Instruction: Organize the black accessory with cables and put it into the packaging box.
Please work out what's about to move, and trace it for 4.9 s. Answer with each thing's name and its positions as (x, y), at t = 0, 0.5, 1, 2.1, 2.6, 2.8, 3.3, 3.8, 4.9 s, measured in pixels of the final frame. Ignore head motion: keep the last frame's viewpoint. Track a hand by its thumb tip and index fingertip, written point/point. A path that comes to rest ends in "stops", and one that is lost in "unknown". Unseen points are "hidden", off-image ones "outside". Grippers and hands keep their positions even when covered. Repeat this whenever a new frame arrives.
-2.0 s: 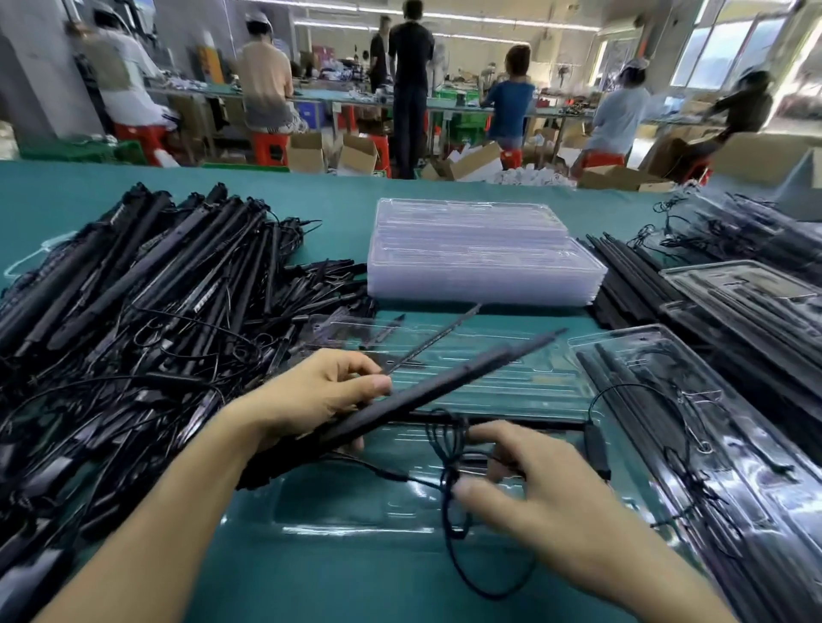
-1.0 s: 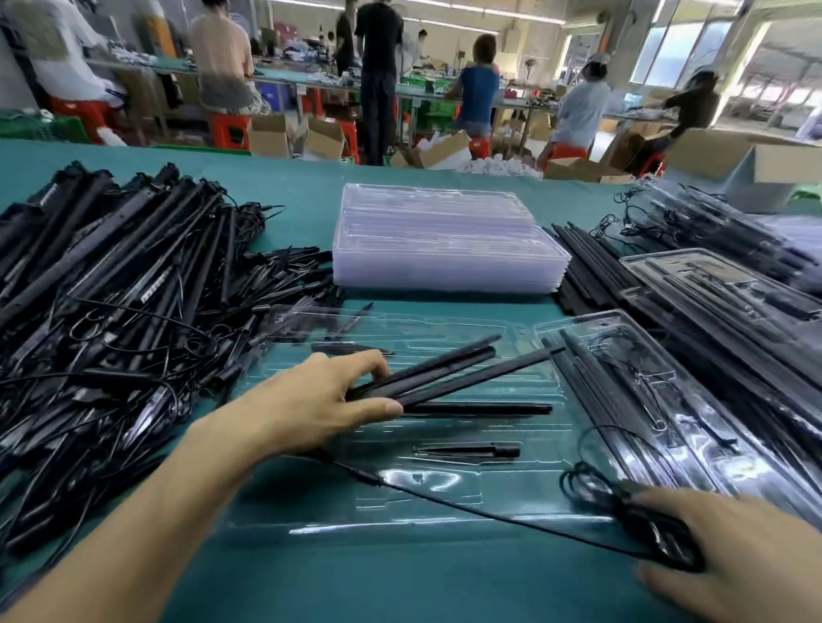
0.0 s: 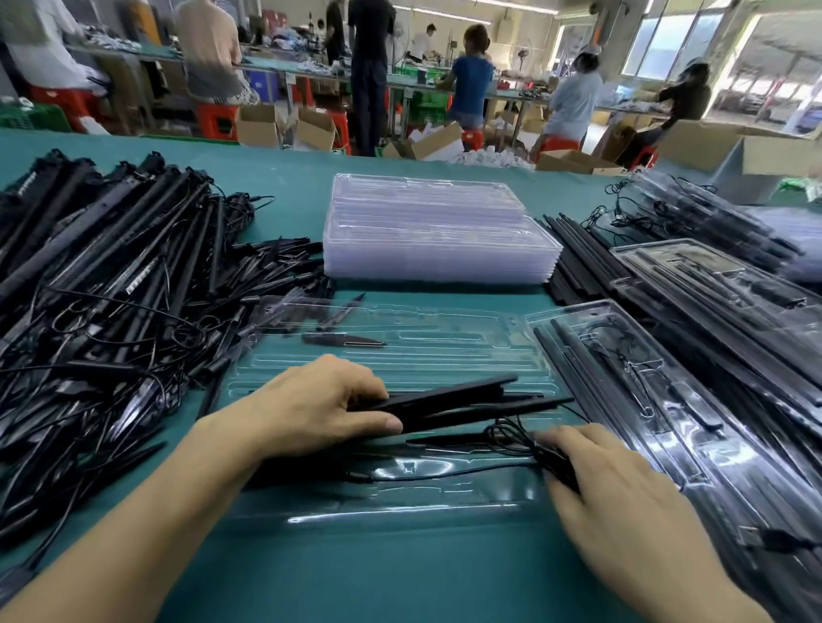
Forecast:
black folding LED light bar with cable: (411, 411) (416, 418) (422, 437) (416, 443) (411, 433) (411, 430) (411, 396) (344, 382) (366, 389)
left hand: (405, 420)/(370, 419) (418, 457)/(430, 385) (411, 438)/(399, 405) (403, 417)/(368, 420) (388, 373)/(359, 377) (399, 382)/(359, 383) (394, 410)/(369, 386) (364, 348)/(339, 375) (387, 378)/(406, 384)
right hand: (533, 465)/(527, 414) (512, 564)/(516, 488) (511, 475)/(500, 428) (503, 452)/(510, 431) (502, 454)/(515, 439) (510, 449)/(514, 430) (528, 437)/(541, 412) (523, 501)/(542, 496) (522, 435)/(505, 392)

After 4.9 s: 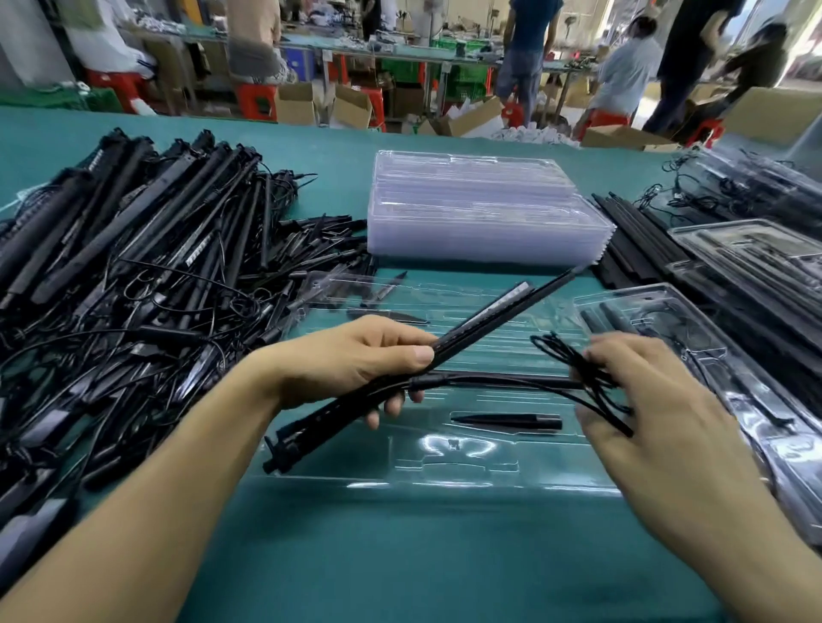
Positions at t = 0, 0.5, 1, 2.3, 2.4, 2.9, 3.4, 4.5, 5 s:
black folding LED light bar with cable: (417, 364) (433, 393) (447, 397) (433, 377) (435, 376) (436, 377) (430, 371) (441, 383) (442, 394)
left hand: (438, 354)/(455, 361) (446, 376)/(439, 406) (446, 393)/(453, 397) (374, 328)/(354, 375) (370, 327)/(357, 378) (372, 322)/(365, 373) (381, 341)/(350, 372) (346, 388)/(355, 376) (350, 406)/(379, 373)
right hand: (576, 417)/(562, 372) (553, 408)/(548, 362) (564, 416)/(559, 374) (590, 427)/(594, 406) (596, 419)/(596, 393) (589, 413)/(591, 399) (592, 412)/(588, 399) (567, 454)/(553, 366) (548, 435)/(540, 374)

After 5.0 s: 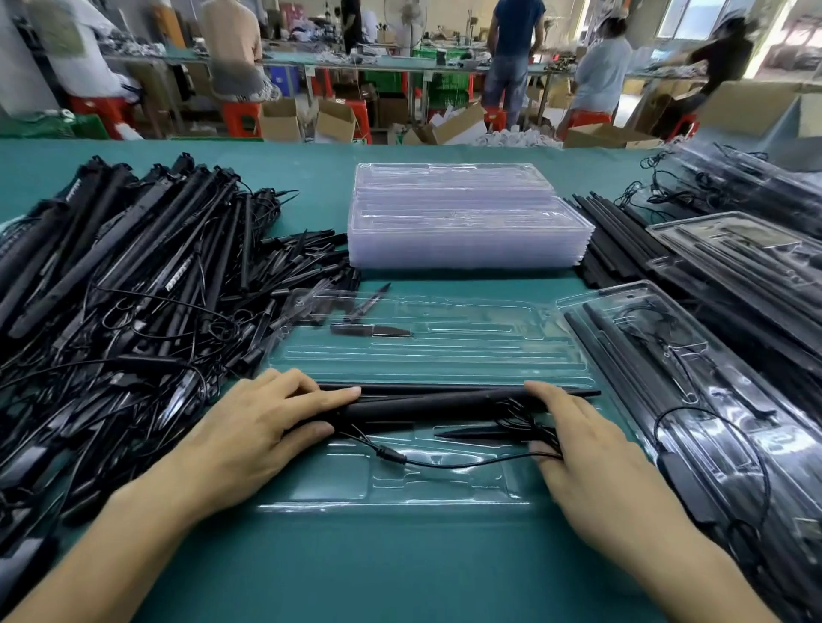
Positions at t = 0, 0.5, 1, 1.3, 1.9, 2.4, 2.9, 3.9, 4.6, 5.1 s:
black folding LED light bar with cable: (424, 406) (429, 366) (425, 406) (426, 425) (430, 425) (444, 391) (436, 400) (439, 411) stops
left hand: (332, 423)/(361, 387) (316, 378)/(317, 423) (341, 373)/(286, 397) (342, 386)/(324, 407) (372, 426)/(394, 395) (363, 402)/(377, 381) (342, 376)/(331, 397) (364, 400)/(356, 394) (360, 400)/(339, 393) (362, 403)/(353, 396)
right hand: (532, 441)/(521, 379) (563, 411)/(568, 354) (531, 439)/(523, 398) (534, 443)/(524, 400) (548, 460)/(611, 493) (562, 429)/(557, 384) (542, 405)/(553, 388) (531, 396)/(531, 402) (533, 398)/(550, 400) (535, 399)/(538, 403)

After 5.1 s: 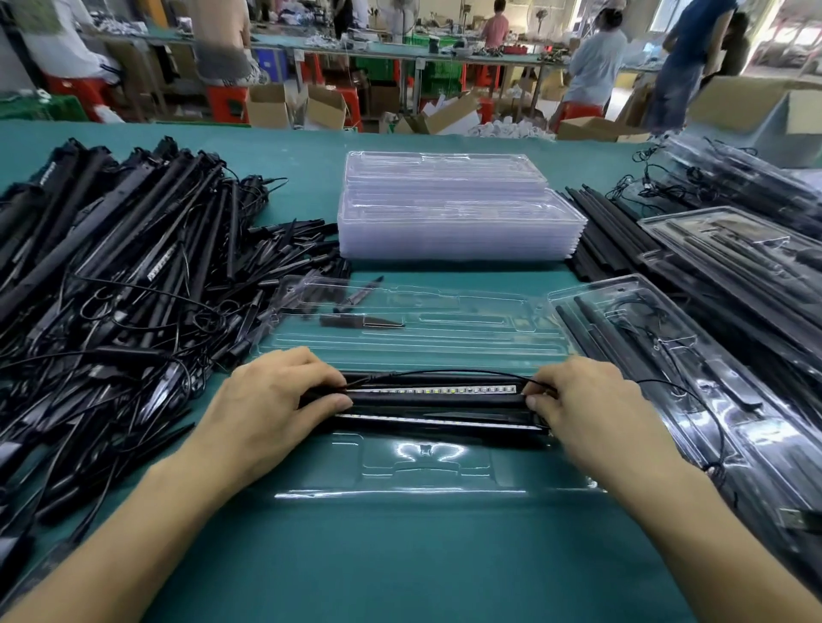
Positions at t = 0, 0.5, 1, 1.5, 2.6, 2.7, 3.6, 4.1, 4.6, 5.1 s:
black folding LED light bar with cable: (430, 403) (430, 407) (428, 407) (424, 408) (410, 408) (403, 409) (409, 414) (409, 415) (414, 417) (407, 417)
left hand: (353, 397)/(344, 389) (334, 399)/(332, 390) (338, 413)/(340, 386) (336, 405)/(330, 395) (293, 415)/(291, 388) (285, 424)/(283, 391) (267, 417)/(268, 398) (262, 418)/(263, 399) (288, 417)/(288, 390) (283, 419)/(282, 395)
right hand: (527, 392)/(530, 396) (529, 395)/(524, 395) (529, 397)/(517, 392) (527, 394)/(521, 391) (540, 411)/(525, 389) (539, 411)/(523, 389) (538, 392)/(541, 353) (542, 383)/(555, 383) (547, 357)/(540, 358) (614, 395)/(601, 341)

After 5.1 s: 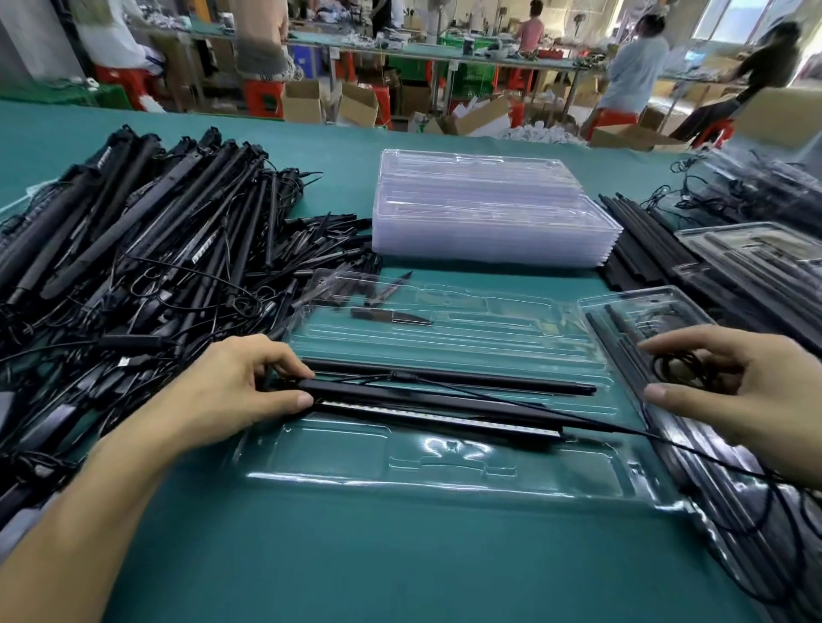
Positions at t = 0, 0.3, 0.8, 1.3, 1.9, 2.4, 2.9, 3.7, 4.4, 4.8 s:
black folding LED light bar with cable: (437, 409) (454, 408) (452, 414) (445, 396) stops
left hand: (314, 403)/(315, 379) (373, 419)/(361, 387) (349, 409)/(345, 388) (347, 404)/(343, 385) (343, 403)/(333, 384) (353, 382)/(343, 381) (358, 386)/(342, 378) (358, 400)/(349, 390) (363, 394)/(348, 384) (365, 400)/(348, 388)
right hand: (652, 400)/(637, 348) (648, 371)/(634, 331) (668, 574)/(649, 427) (661, 481)/(635, 457) (560, 383)/(557, 381) (563, 378)/(560, 379) (553, 379)/(546, 379) (560, 378)/(552, 363) (559, 405)/(560, 399) (548, 394)/(538, 388)

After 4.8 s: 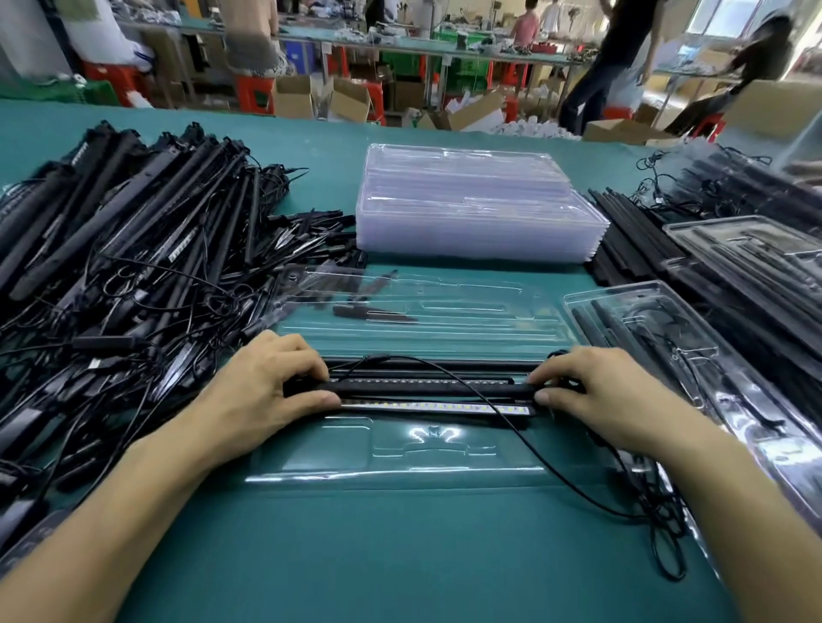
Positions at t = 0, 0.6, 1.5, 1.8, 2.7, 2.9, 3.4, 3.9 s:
left hand: (344, 400)/(328, 388) (336, 395)/(343, 374) (338, 400)/(337, 375) (333, 393)/(330, 384) (321, 392)/(325, 379) (322, 393)/(325, 382) (341, 403)/(327, 383) (328, 391)/(322, 388)
right hand: (532, 392)/(521, 386) (533, 385)/(522, 383) (528, 386)/(525, 382) (509, 411)/(512, 402) (517, 434)/(512, 427) (513, 430)/(508, 426) (512, 423)/(507, 422) (520, 407)/(518, 405)

